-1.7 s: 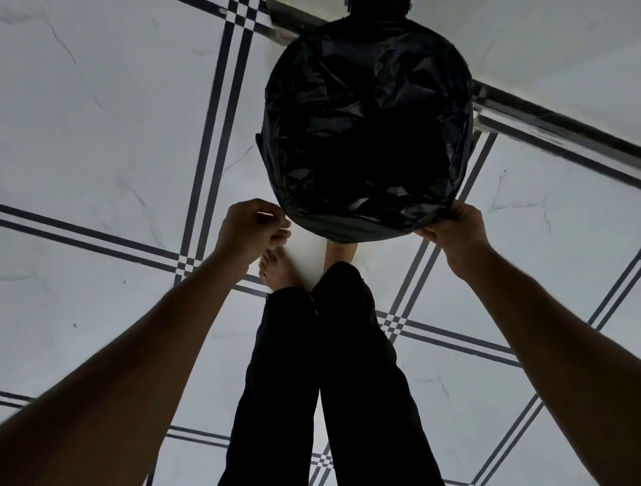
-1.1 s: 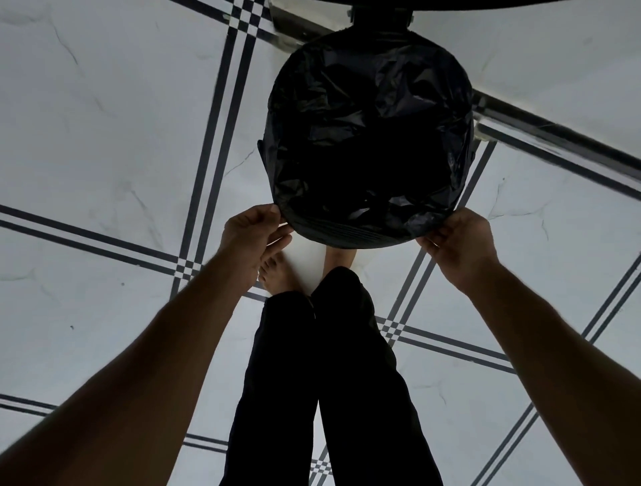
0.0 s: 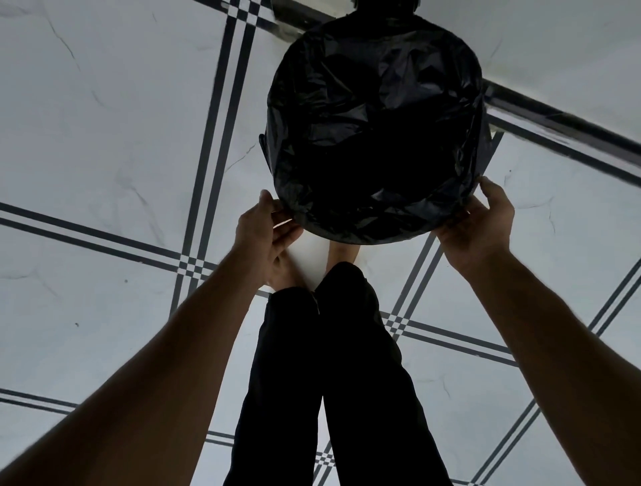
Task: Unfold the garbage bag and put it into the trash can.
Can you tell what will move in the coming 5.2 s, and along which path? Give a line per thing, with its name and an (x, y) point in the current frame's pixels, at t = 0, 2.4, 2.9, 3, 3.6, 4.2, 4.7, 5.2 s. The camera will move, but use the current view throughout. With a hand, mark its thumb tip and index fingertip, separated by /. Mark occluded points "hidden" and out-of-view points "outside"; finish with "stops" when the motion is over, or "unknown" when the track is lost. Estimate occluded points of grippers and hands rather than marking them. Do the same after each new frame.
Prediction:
black garbage bag: (375, 130) (372, 145) (368, 153) (369, 153) (371, 153) (381, 141) (372, 141) (374, 138)
left hand: (267, 193)/(292, 204) (393, 186)/(372, 169) (372, 180)/(362, 173) (375, 174)/(362, 168) (397, 104)/(404, 112) (336, 99)/(338, 32) (331, 24)/(345, 15) (301, 46)/(305, 44)
right hand: (472, 179)/(448, 182) (468, 155)/(469, 138) (466, 154)/(468, 136) (468, 152)/(472, 133) (467, 154)/(470, 136) (459, 68)/(472, 53) (469, 78)/(457, 58) (474, 125)/(475, 110)

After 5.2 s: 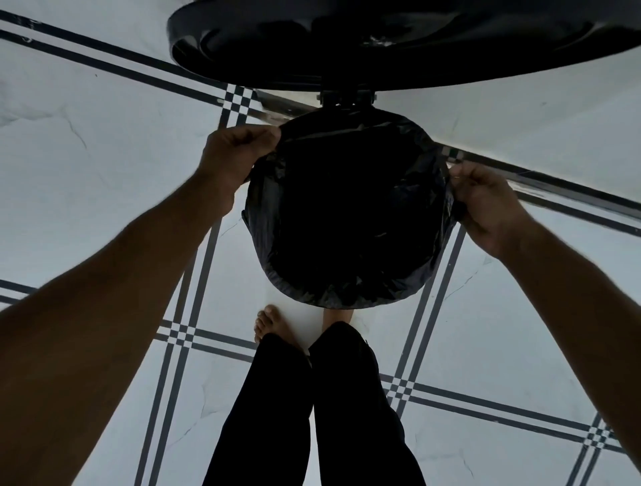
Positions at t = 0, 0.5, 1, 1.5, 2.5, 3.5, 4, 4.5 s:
left hand: (277, 135)/(281, 132) (264, 128)/(267, 143) (244, 232)/(242, 234) (230, 231)/(262, 231) (235, 253)/(275, 257) (310, 214)/(292, 209) (413, 181)/(400, 195) (323, 218)/(337, 209)
right hand: (443, 190)/(440, 177) (448, 207)/(432, 203) (451, 224)/(449, 219) (462, 232)/(456, 222) (440, 250)/(417, 246) (429, 242)/(431, 198) (431, 241)/(433, 195) (454, 220)/(475, 187)

